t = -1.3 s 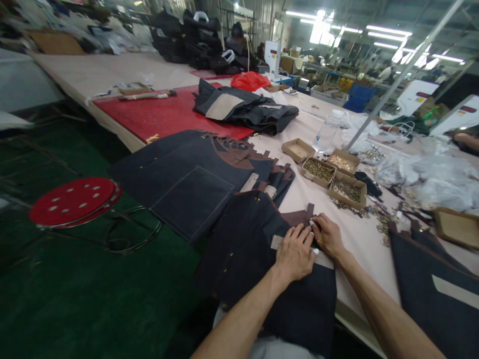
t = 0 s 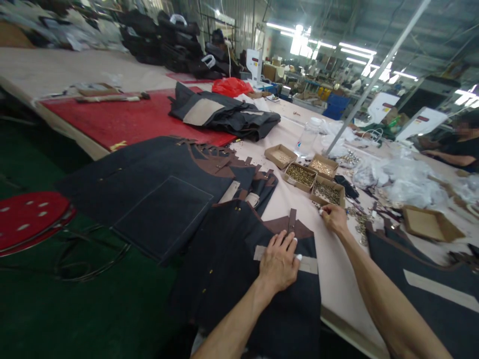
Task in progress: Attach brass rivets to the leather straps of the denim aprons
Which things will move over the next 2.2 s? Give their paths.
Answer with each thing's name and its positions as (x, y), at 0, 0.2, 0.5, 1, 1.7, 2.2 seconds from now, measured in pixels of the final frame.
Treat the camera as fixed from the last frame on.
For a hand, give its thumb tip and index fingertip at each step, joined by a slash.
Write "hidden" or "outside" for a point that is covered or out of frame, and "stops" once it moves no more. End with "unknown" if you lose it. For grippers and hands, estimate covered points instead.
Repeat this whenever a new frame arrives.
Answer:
dark denim apron with leather straps and beige patches: (251, 279) (249, 282) (251, 281) (252, 286) (256, 286) (260, 288)
right hand: (323, 213)/(321, 212) (324, 214)/(322, 215) (326, 216)/(324, 217) (320, 219)/(320, 222) (293, 227)/(296, 228) (292, 229)/(295, 228)

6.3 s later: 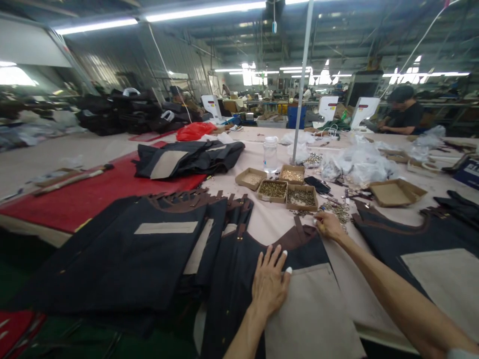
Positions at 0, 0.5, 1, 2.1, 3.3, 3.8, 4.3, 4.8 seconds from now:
dark denim apron with leather straps and beige patches: (281, 304) (276, 302) (280, 304) (277, 302) (269, 304) (277, 311) (279, 309) (279, 307)
left hand: (288, 269)/(289, 251) (295, 266)/(294, 248) (319, 265)/(314, 246) (317, 262)/(313, 244) (315, 265)/(310, 248) stops
right hand: (319, 222)/(315, 218) (316, 216)/(317, 218) (307, 231)/(308, 233) (304, 232)/(308, 230) (318, 218)/(317, 219) (316, 222)/(318, 224) (304, 232)/(306, 234) (300, 234)/(306, 229)

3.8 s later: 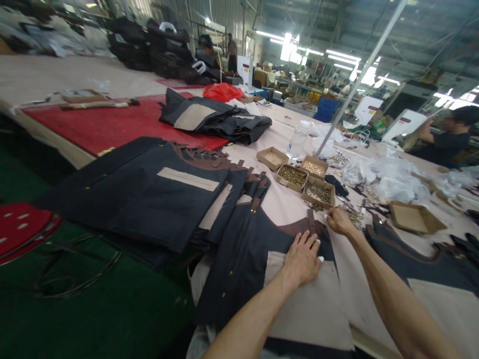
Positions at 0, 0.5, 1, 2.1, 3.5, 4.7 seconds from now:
dark denim apron with leather straps and beige patches: (275, 284) (275, 283) (275, 281) outside (267, 280) (264, 284)
left hand: (324, 258)/(323, 243) (324, 257)/(322, 242) (322, 256)/(321, 239) (329, 312)/(307, 223) (294, 246)/(295, 228) (293, 246)/(292, 229)
right hand: (328, 218)/(328, 220) (315, 224)/(316, 226) (310, 224)/(316, 222) (330, 240)/(306, 240) (317, 214)/(317, 216) (293, 222)/(296, 221)

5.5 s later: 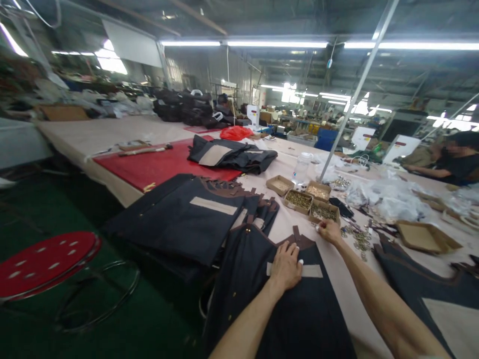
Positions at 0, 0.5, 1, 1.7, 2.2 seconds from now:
dark denim apron with leather straps and beige patches: (277, 299) (282, 308) (286, 309) (289, 310) (291, 316)
right hand: (320, 232)/(320, 233) (324, 237)/(323, 240) (328, 241)/(328, 243) (329, 241)/(329, 241) (306, 245)/(304, 242)

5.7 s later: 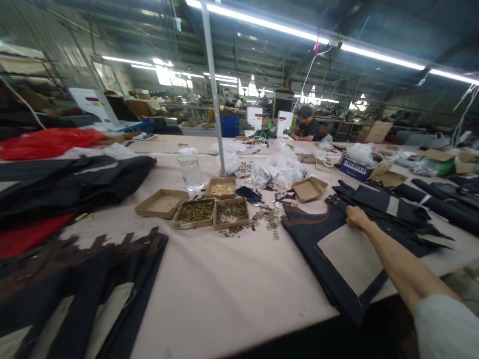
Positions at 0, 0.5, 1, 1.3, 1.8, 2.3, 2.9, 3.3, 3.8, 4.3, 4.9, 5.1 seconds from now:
dark denim apron with leather straps and beige patches: (352, 254) (389, 261) outside outside outside outside outside outside outside outside outside outside
right hand: (351, 221)/(349, 215) (361, 241)/(347, 227) (276, 308)/(267, 290) (254, 331)/(242, 313) (245, 248)/(244, 248) (244, 251)/(246, 251) (237, 273)/(239, 274) (234, 274)/(238, 271) (234, 274)/(238, 266) (239, 249)/(239, 249) (237, 261)/(238, 263) (235, 275)/(235, 276)

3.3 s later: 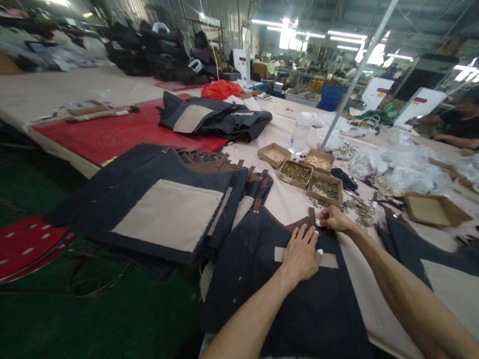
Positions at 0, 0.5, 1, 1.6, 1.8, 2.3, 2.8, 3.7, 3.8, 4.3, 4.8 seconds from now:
dark denim apron with leather straps and beige patches: (283, 285) (281, 282) (278, 282) (281, 290) (282, 287) (282, 285) (281, 286) outside hidden (267, 295) (266, 285)
left hand: (323, 252)/(320, 234) (319, 250)/(317, 233) (314, 250)/(314, 235) (315, 251)/(314, 237) (315, 251)/(314, 236) (315, 250)/(314, 235) (314, 250)/(314, 237) (353, 340)/(369, 340) outside (209, 251)/(213, 237) (306, 263)/(308, 244)
right hand: (319, 225)/(321, 225) (316, 225)/(321, 222) (323, 209)/(322, 209) (321, 217)/(321, 219) (319, 226)/(318, 227) (314, 224)/(318, 223) (310, 225)/(317, 222) (363, 257)/(348, 241) (353, 255)/(334, 249) (326, 257)/(329, 254) (322, 219)/(320, 216)

